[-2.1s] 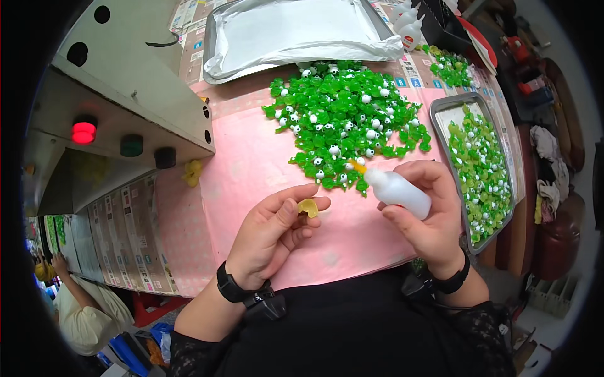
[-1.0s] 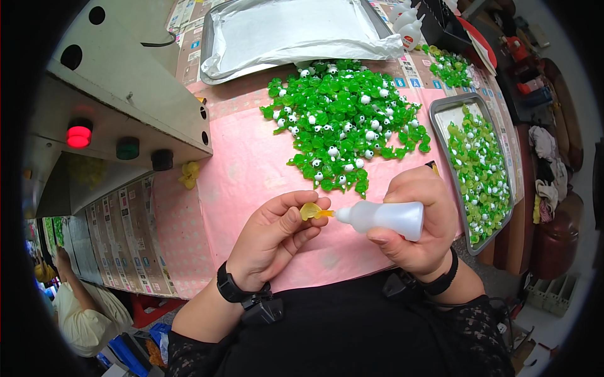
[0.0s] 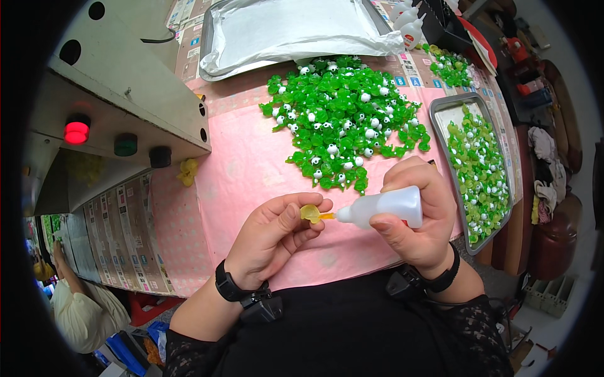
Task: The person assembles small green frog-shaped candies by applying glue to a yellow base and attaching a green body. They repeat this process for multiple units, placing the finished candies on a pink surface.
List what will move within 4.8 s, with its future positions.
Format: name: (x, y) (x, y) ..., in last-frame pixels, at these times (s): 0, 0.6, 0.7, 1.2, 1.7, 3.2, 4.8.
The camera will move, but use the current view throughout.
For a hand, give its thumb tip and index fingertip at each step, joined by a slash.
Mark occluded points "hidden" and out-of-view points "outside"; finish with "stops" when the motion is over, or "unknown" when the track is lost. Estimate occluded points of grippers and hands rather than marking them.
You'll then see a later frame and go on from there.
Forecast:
white glue bottle with orange nozzle: (382, 209) (385, 205) (360, 229) (339, 248) stops
yellow translucent shell base: (311, 214) (298, 200) (299, 196) (302, 188) (308, 192) (326, 213) (334, 229)
green frog-shaped body: hidden hidden (361, 184) (357, 184) (370, 194) (329, 209) (336, 225)
left hand: (289, 203)/(316, 197) (276, 193)/(300, 182) (276, 189)/(301, 179) (280, 182)/(303, 170) (290, 189)/(311, 174) (319, 215)/(317, 206) (328, 234)/(322, 226)
right hand: (368, 221)/(390, 189) (378, 223)/(381, 187) (363, 240)/(359, 210) (372, 200)/(365, 190) (375, 198)/(372, 189) (335, 221)/(337, 206) (346, 234)/(347, 223)

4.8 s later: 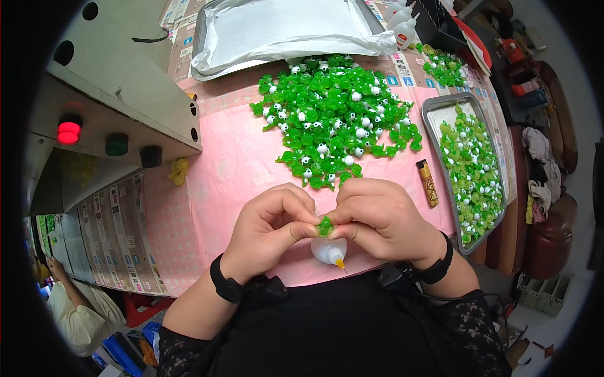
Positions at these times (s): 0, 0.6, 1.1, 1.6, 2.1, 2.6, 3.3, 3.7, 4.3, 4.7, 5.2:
white glue bottle with orange nozzle: (329, 250) (329, 250) (329, 250) (329, 250) (329, 250) (329, 250) (354, 226) (370, 197) (363, 183) (376, 175) (385, 198)
yellow translucent shell base: (324, 229) (319, 216) (321, 218) (323, 220) (344, 205) hidden hidden hidden hidden hidden hidden
green frog-shaped body: (326, 225) (321, 214) (323, 215) (324, 216) (345, 203) hidden hidden hidden hidden hidden hidden
yellow translucent shell base: hidden hidden hidden hidden hidden hidden hidden hidden (310, 209) (300, 197) (299, 201)
yellow translucent shell base: hidden hidden hidden hidden hidden (179, 177) (242, 207) (246, 191) stops
left hand: (317, 234)/(311, 226) (312, 221)/(307, 215) (314, 222)/(309, 217) (313, 224)/(311, 215) (317, 231)/(318, 206) (176, 187)/(172, 168) (236, 201)/(247, 188) (227, 186)/(241, 174) (300, 210)/(311, 200) (292, 200)/(302, 177) (283, 201)/(302, 180)
right hand: (336, 234)/(336, 223) (327, 224)/(322, 208) (329, 225)/(326, 210) (331, 229)/(332, 213) (351, 215)/(350, 195) (462, 162)/(468, 145) (351, 240)/(343, 217) (359, 216)/(358, 170) (357, 203)/(367, 166) (373, 191)/(383, 160) (380, 215)/(398, 175)

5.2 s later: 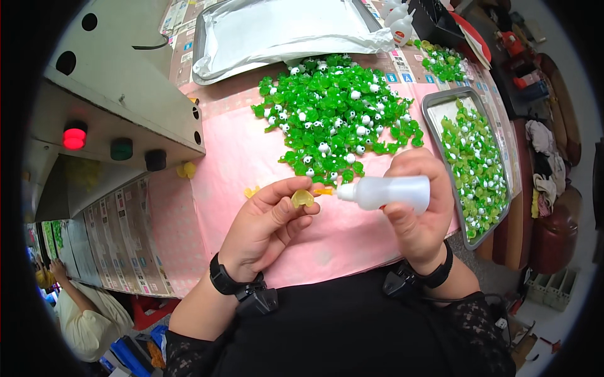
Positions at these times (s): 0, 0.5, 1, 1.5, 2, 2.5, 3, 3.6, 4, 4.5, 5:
white glue bottle with orange nozzle: (385, 193) (375, 207) (374, 206) (386, 208) (379, 202) (399, 178) (325, 241) stops
green frog-shaped body: hidden hidden hidden hidden hidden hidden (358, 169) (363, 178) (351, 176) (302, 195) (305, 193)
left hand: (286, 200)/(305, 178) (287, 205)/(304, 183) (288, 203)/(304, 184) (287, 203)/(306, 184) (286, 200)/(314, 190) (282, 197)/(307, 181) (275, 191)/(296, 173) (276, 186)/(299, 170) (293, 193)/(306, 169) (296, 196)/(302, 167) (298, 194)/(303, 168)
right hand: (381, 210)/(399, 170) (361, 222)/(383, 189) (358, 220)/(382, 187) (370, 218)/(394, 190) (368, 217)/(390, 183) (395, 202)/(408, 166) (343, 249)/(329, 222) (372, 185)/(365, 171) (359, 187)/(352, 169) (321, 201)/(315, 193) (320, 201)/(313, 196)

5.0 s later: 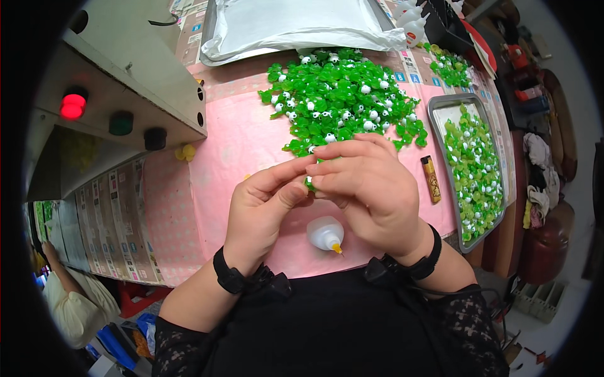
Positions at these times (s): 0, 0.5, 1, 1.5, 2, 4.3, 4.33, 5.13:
yellow translucent shell base: (307, 186) (307, 185) (315, 201) (318, 214) (321, 217) (328, 191) (329, 191) hidden
green frog-shaped body: (311, 183) (311, 183) (317, 197) (321, 209) (323, 213) (331, 188) (332, 188) hidden
left hand: (302, 183)/(308, 158) (301, 176)/(296, 141) (309, 205)/(303, 193) (311, 218)/(306, 212) (313, 222)/(308, 215) (273, 174)/(282, 168) (269, 175)/(277, 167) (252, 186)/(255, 178)
right hand: (325, 192)/(319, 186) (318, 192)/(318, 171) (322, 211)/(327, 196) (327, 223)/(330, 209) (332, 220)/(330, 210) (335, 201)/(340, 184) (338, 200)/(342, 182) (481, 147)/(485, 142)

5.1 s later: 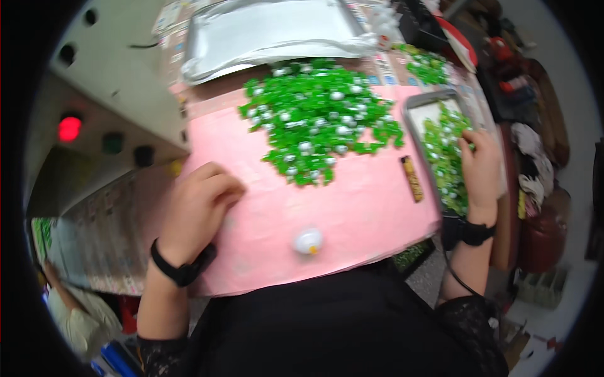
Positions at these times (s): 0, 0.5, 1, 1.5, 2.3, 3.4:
white glue bottle with orange nozzle: (308, 241) (308, 241) (308, 241) (309, 238) (367, 184) (353, 205)
yellow translucent shell base: hidden hidden (220, 198) (245, 200) (284, 203) (283, 207)
left hand: (235, 197)/(238, 189) (226, 201)/(238, 186) (219, 201)/(222, 183) (257, 197)/(263, 184) (263, 202)/(286, 184) (263, 206)/(287, 190)
right hand: (463, 141)/(466, 136) (463, 144)/(470, 144) (445, 160)/(451, 170) (321, 245)/(306, 226) (363, 203)/(376, 167) (339, 217)/(361, 187)

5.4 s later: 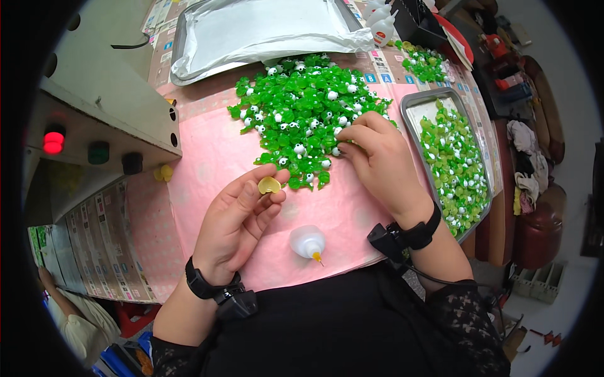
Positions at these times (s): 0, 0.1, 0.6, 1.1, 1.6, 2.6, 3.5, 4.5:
yellow translucent shell base: (269, 186) (271, 185) (286, 193) (278, 192) (291, 206) (296, 219) (300, 226) (299, 220)
green frog-shaped body: (345, 148) (347, 148) (290, 192) (282, 190) (294, 202) (297, 216) (302, 223) (301, 217)
left hand: (247, 181)/(271, 167) (252, 184)/(273, 167) (279, 198)/(288, 172) (270, 188)/(278, 162) (286, 209)/(281, 198) (291, 226)/(285, 218) (294, 230)/(288, 224) (293, 226)/(289, 217)
right hand: (347, 146)/(348, 138) (349, 145)/(351, 138) (310, 202)/(309, 192) (298, 208)/(294, 190) (301, 215)/(304, 197) (312, 221)/(313, 214) (318, 227)/(319, 222) (312, 230)/(314, 217)

